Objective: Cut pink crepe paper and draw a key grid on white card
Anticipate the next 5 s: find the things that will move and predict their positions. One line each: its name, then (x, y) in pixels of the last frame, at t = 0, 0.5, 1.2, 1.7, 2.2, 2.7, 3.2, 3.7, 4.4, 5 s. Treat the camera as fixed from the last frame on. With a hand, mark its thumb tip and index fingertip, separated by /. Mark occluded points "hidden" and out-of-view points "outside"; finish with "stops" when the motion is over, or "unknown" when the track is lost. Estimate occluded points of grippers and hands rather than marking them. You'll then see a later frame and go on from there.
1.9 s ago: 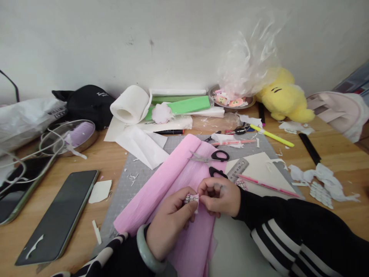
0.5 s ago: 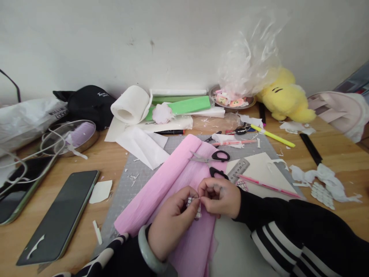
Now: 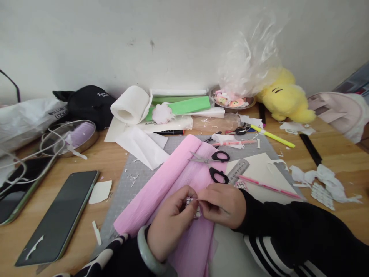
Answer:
right hand: (203, 200)/(200, 205) (203, 200)/(198, 205) (199, 200)/(201, 199) (200, 198)/(200, 197) (197, 196)/(200, 198) (197, 201)/(200, 201) (197, 197)/(200, 200) (197, 200)/(200, 201) (199, 202)/(201, 201) (203, 201)/(204, 199)

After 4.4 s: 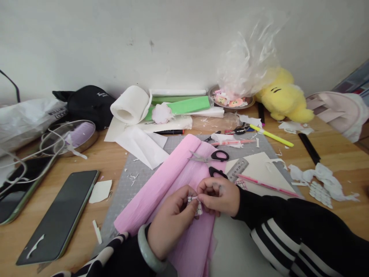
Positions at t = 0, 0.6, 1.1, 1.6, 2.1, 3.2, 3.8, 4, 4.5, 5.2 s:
small white card with key grid: (196, 205) (200, 206) (201, 206) (201, 207) (201, 207) (202, 208) (201, 209) (201, 209) (202, 211) (202, 206)
left hand: (202, 199)/(199, 207) (199, 195)/(194, 204) (202, 197)/(195, 204) (203, 198)/(196, 199) (198, 192)/(195, 201) (199, 197)/(196, 203) (200, 195)/(197, 204) stops

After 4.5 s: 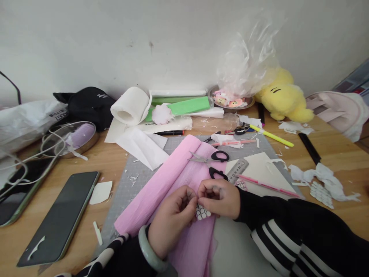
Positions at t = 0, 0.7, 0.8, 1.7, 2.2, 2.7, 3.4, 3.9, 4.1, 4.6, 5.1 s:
small white card with key grid: (202, 212) (203, 207) (203, 208) (203, 207) (203, 205) (203, 208) (203, 207) (203, 207) (204, 206) (204, 203) (203, 203)
left hand: (200, 198)/(196, 205) (200, 195)/(198, 204) (201, 195)/(197, 204) (200, 197)/(198, 207) (199, 196)/(199, 206) (199, 197)/(198, 205) (202, 198)/(200, 207) (202, 197)/(199, 208) (202, 197)/(199, 208) (202, 202)/(201, 214) (202, 204)/(202, 213)

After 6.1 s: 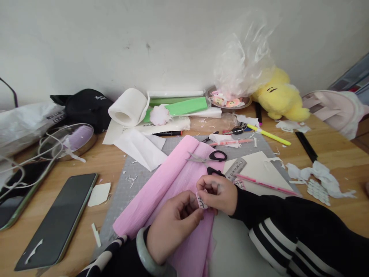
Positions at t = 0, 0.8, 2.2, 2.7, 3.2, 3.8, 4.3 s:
small white card with key grid: (201, 202) (192, 189) (190, 194) stops
left hand: (205, 209)/(199, 214) (197, 195)/(196, 202) (199, 194)/(197, 204) (198, 192)/(195, 204) (198, 192)/(195, 204) (197, 194)/(193, 200) (198, 196)/(195, 198)
right hand: (198, 196)/(200, 196) (196, 199)/(195, 194) (197, 200)/(199, 201) (198, 202)/(197, 200) (197, 201)/(198, 201) (191, 199)/(199, 202) (192, 200)/(206, 200)

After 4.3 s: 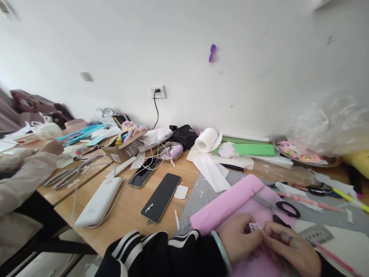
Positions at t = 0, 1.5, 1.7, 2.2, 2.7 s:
small white card with key grid: (255, 228) (258, 226) (257, 224) (257, 225) (284, 220)
left hand: (264, 235)/(260, 234) (266, 229)/(263, 226) (266, 228)/(264, 227) (265, 229)/(263, 227) (264, 224)/(262, 222)
right hand: (259, 234)/(270, 246) (259, 231)/(267, 245) (260, 235)/(264, 239) (259, 236)/(267, 243) (287, 228)/(295, 235)

